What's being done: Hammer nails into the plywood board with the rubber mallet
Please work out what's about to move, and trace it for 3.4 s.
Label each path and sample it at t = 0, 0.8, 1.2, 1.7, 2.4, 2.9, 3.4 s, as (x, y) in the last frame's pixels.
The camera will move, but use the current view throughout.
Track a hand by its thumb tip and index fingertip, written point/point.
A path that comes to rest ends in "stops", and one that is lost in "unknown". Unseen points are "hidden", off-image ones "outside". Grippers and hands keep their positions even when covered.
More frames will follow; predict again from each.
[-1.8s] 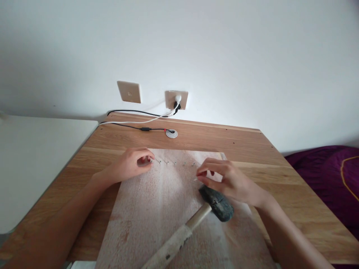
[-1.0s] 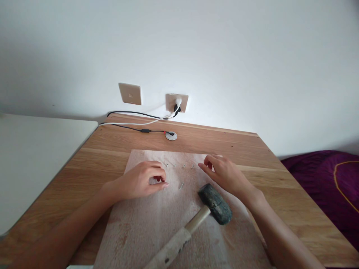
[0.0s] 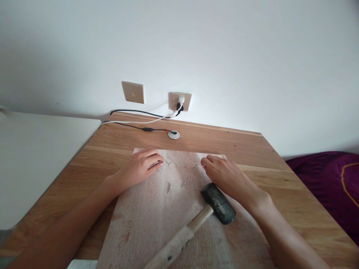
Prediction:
small metal nail: (203, 166) (189, 192) stops
small metal nail: (162, 162) (165, 161) (172, 170) (173, 189) (173, 189) hidden hidden
left hand: (161, 162)/(163, 164) (164, 161)/(161, 165) (171, 172)/(169, 174) (168, 164)/(171, 165) (171, 164)/(168, 166) (175, 172)/(174, 175) (175, 164)/(178, 166)
right hand: (211, 166)/(207, 172) (195, 168)/(194, 170) (194, 162)/(202, 172) (198, 163)/(198, 168) (188, 164)/(193, 169) (188, 163)/(190, 168) (192, 164)/(187, 166)

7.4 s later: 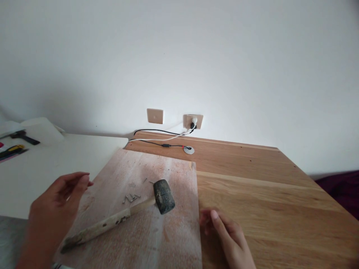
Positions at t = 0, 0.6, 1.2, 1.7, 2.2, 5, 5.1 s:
rubber mallet: (130, 212) (130, 212) (130, 212) (130, 212) (130, 212) (240, 251) (245, 254)
plywood board: (141, 208) (140, 206) (158, 208) (156, 209) (178, 210) (214, 218) (214, 218)
left hand: (85, 178)/(82, 176) (94, 188)/(91, 188) (103, 182)/(100, 182) unknown
right hand: (211, 212)/(199, 218) (227, 201)/(202, 196) (225, 209)/(214, 205) (224, 215)/(218, 205) (240, 220)/(231, 204) (261, 240)/outside (261, 237)/outside

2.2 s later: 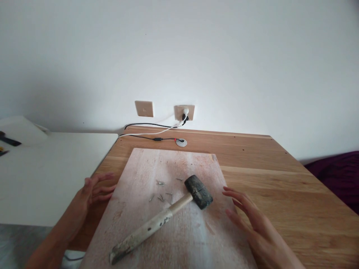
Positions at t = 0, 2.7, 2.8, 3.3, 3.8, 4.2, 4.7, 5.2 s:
rubber mallet: (171, 211) (231, 237) (235, 240) (256, 238) (307, 221) (323, 199) (275, 206) (269, 212)
plywood board: (171, 203) (204, 208) stops
small metal nail: (179, 179) (179, 179) (179, 179) (179, 179) (179, 179) (189, 181) (200, 183) (210, 185)
right hand: (229, 209)/(222, 194) (249, 228)/(263, 263) (249, 225)/(264, 261) (256, 222)/(241, 221) (300, 205)/(275, 189) (297, 205)/(300, 215) (271, 208)/(262, 204) (263, 211)/(256, 208)

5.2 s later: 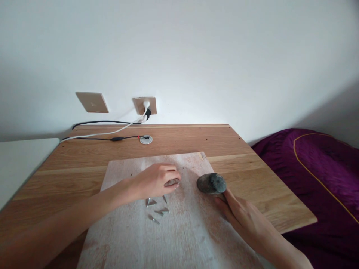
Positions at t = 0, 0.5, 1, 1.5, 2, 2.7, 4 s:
small metal nail: (174, 183) (178, 183) (181, 176) (182, 176) (182, 170) (189, 163) (193, 165)
left hand: (177, 184)/(177, 185) (178, 187)/(179, 185) (181, 182)/(181, 183) (183, 180)/(181, 183) (182, 174)/(180, 176) (192, 166)/(190, 167) (194, 166)/(193, 169)

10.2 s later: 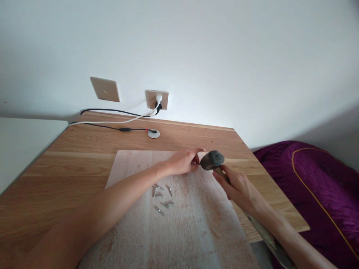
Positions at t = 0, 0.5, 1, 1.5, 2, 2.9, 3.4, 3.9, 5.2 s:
rubber mallet: (226, 181) (226, 180) (226, 180) (232, 179) (232, 176) (228, 179) (220, 203) stops
small metal nail: (169, 191) (169, 191) (169, 191) (169, 191) (169, 191) (169, 191) (169, 191) (169, 191) (173, 180)
left hand: (194, 165)/(206, 153) (194, 166)/(206, 153) (194, 165)/(205, 152) (194, 165)/(205, 152) (196, 166)/(205, 152) (196, 165)/(205, 147) (198, 166)/(206, 148) (174, 178)/(181, 180) (165, 182)/(170, 185)
right hand: (215, 173)/(215, 176) (215, 172)/(214, 175) (216, 172)/(216, 175) (217, 172)/(217, 175) (219, 169)/(218, 171) (214, 173)/(213, 174) (209, 198)/(208, 202) (208, 199)/(209, 208) (209, 198)/(208, 206)

